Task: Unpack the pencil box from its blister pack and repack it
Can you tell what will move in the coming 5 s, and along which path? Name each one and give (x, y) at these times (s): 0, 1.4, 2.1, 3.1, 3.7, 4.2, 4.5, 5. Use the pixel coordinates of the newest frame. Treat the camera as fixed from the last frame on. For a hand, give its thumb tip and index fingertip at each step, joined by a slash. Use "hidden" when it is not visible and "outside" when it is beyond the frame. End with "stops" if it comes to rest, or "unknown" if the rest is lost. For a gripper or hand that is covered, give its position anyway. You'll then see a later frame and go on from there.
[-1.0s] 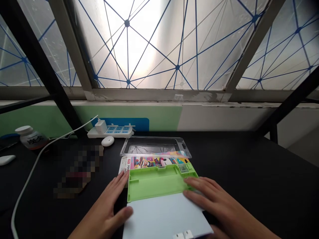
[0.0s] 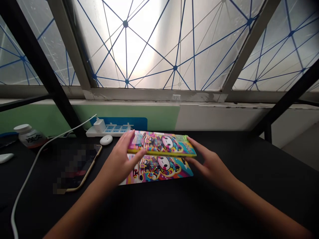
colorful cartoon pencil box: (160, 144) (147, 143) (141, 150) (142, 158) (142, 158) (151, 159) (159, 161) hidden
printed cardboard backing card: (156, 168) (154, 173) (173, 177) (201, 161) (200, 161) (197, 163) (196, 163) (159, 161)
clear plastic blister tray: hidden (148, 143) (140, 150) (141, 158) (141, 158) (152, 159) (160, 161) hidden
left hand: (144, 149)/(135, 131) (147, 147)/(143, 142) (142, 144)/(141, 149) (149, 155)/(150, 145) (149, 155)/(150, 146) (141, 137)/(145, 140) (130, 134)/(139, 135) (125, 133)/(137, 135)
right hand: (187, 157)/(187, 138) (166, 181)/(165, 178) (178, 155)/(188, 157) (184, 152)/(187, 153) (184, 150)/(187, 153) (183, 152)/(186, 155) (187, 163)/(183, 148) (136, 160)/(140, 147)

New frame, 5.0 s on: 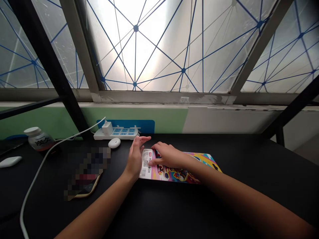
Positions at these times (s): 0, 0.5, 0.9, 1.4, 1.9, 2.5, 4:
colorful cartoon pencil box: hidden hidden hidden (159, 156) (162, 160) (171, 157) hidden
printed cardboard backing card: (178, 167) (180, 168) (177, 168) (159, 163) (164, 174) (170, 143) (169, 158)
clear plastic blister tray: hidden hidden hidden (159, 153) (162, 160) (171, 157) hidden
left hand: (137, 136)/(148, 139) (148, 150)/(144, 136) (146, 146)/(141, 136) (125, 131)/(137, 136) (161, 167)/(158, 149) (167, 166)/(163, 140) (164, 174)/(158, 147)
right hand: (148, 165)/(150, 150) (186, 157)/(186, 156) (183, 156)/(187, 156) (182, 163)/(181, 166) (179, 172)/(176, 163) (185, 167)/(187, 147) (177, 189)/(169, 157)

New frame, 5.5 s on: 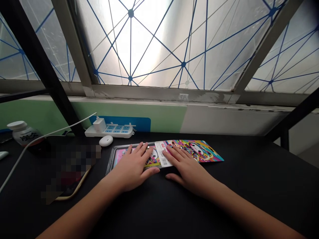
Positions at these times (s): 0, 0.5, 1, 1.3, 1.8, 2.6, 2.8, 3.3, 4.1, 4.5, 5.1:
colorful cartoon pencil box: (148, 157) (147, 155) (146, 152) (151, 154) (151, 155) (154, 154) (152, 155) (156, 164) (159, 193) (167, 195) (161, 195)
printed cardboard backing card: (189, 153) (205, 159) (195, 190) (163, 192) (160, 191) (155, 171) stops
clear plastic blister tray: (146, 158) (146, 156) (147, 153) (153, 154) (154, 156) (155, 157) (154, 157) stops
left hand: (158, 168)/(154, 148) (152, 162)/(154, 149) (147, 155)/(149, 146) (154, 159)/(155, 150) (152, 160)/(156, 150) (149, 159)/(147, 145) (148, 159)/(145, 143) (134, 172)/(148, 162) (129, 211)/(128, 173) (129, 216)/(124, 171) (128, 204)/(125, 183)
right hand: (167, 175)/(162, 152) (189, 161)/(173, 155) (178, 208)/(159, 194) (128, 230)/(122, 200) (135, 215)/(126, 197) (166, 160)/(164, 148) (164, 160)/(165, 147) (192, 168)/(184, 160) (195, 198)/(185, 176) (193, 164)/(188, 159) (197, 208)/(189, 188)

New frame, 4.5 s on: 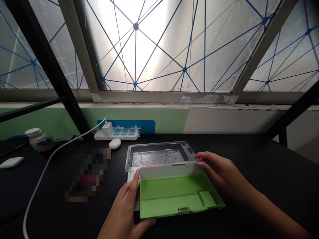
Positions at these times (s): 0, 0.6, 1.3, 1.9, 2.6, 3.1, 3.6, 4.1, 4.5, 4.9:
colorful cartoon pencil box: (177, 191) (172, 191) (173, 190) (170, 190) (172, 188) (171, 188) (161, 150) (162, 156) (156, 152) (153, 153)
printed cardboard backing card: (133, 176) (133, 176) (133, 176) (133, 176) (133, 176) (133, 176) (133, 176) (133, 176) (166, 187) (175, 204)
left hand: (143, 211)/(137, 171) (144, 199)/(138, 182) (145, 205)/(137, 172) (133, 192)/(140, 177) (126, 193)/(133, 177) (143, 203)/(135, 173) (143, 160)/(132, 144) (152, 160)/(150, 148) (161, 148)/(155, 140) (158, 150)/(153, 140)
right hand: (199, 163)/(194, 159) (204, 201)/(196, 184) (169, 183)/(168, 177) (175, 181)/(168, 179) (211, 195)/(201, 176) (205, 199)/(200, 172) (186, 156)/(184, 140) (184, 158)/(176, 152) (174, 210)/(164, 178) (172, 186)/(176, 181)

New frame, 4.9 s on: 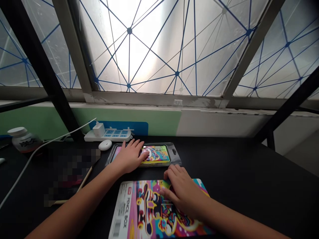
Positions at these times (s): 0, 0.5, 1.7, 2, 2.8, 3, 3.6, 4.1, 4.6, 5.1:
colorful cartoon pencil box: (144, 155) (141, 163) (148, 169) (155, 175) (155, 172) (157, 171) (160, 168) (162, 165) (159, 166) (161, 162)
printed cardboard backing card: (162, 208) (198, 176) (221, 174) (210, 182) (199, 176) (174, 176) (172, 172) (164, 179) (159, 182) (161, 156)
clear plastic blister tray: (145, 155) (140, 161) (151, 169) (156, 173) (151, 172) (153, 170) (159, 166) (163, 163) (156, 166) (159, 164)
left hand: (149, 151)/(145, 142) (150, 161)/(151, 148) (156, 168)/(160, 157) (166, 171)/(167, 160) (150, 150)/(156, 148) (154, 154)/(158, 148) (158, 168)/(156, 151) (161, 181)/(156, 172) (160, 178)/(157, 152) (156, 168)/(153, 149)
right hand: (160, 188)/(165, 183) (187, 161)/(197, 167) (186, 158)/(190, 162) (176, 161)/(179, 165) (175, 170)/(174, 159) (152, 164)/(154, 160) (187, 162)/(197, 159) (184, 179)/(176, 170) (173, 171)/(172, 151) (172, 171)/(174, 156)

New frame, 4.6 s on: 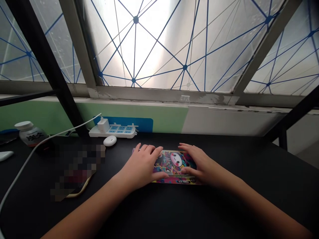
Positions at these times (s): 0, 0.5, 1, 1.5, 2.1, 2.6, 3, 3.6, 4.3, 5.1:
colorful cartoon pencil box: (165, 164) (168, 160) hidden hidden hidden (160, 158) (158, 159) (160, 154) (166, 155) (161, 154)
printed cardboard backing card: (167, 180) (167, 153) (163, 159) (167, 159) (185, 160) (205, 162) (208, 165) (230, 193) (171, 189) (172, 189)
clear plastic blister tray: (165, 164) (168, 162) (147, 157) (129, 153) (156, 159) (160, 159) (159, 161) (163, 154) (169, 157) (164, 153)
left hand: (167, 176)/(163, 149) (163, 166)/(160, 146) (167, 178)/(166, 154) (168, 175)/(159, 148) (167, 169)/(159, 146) (163, 166)/(158, 149) (162, 166)/(157, 149) (160, 157)/(156, 144) (163, 159)/(161, 146) (163, 156)/(159, 142)
right hand: (180, 170)/(178, 148) (180, 170)/(181, 154) (173, 183)/(167, 160) (183, 199)/(170, 162) (172, 192)/(164, 160) (177, 182)/(171, 156) (185, 170)/(171, 160) (217, 199)/(196, 184) (143, 202)/(135, 187) (173, 158)/(173, 148)

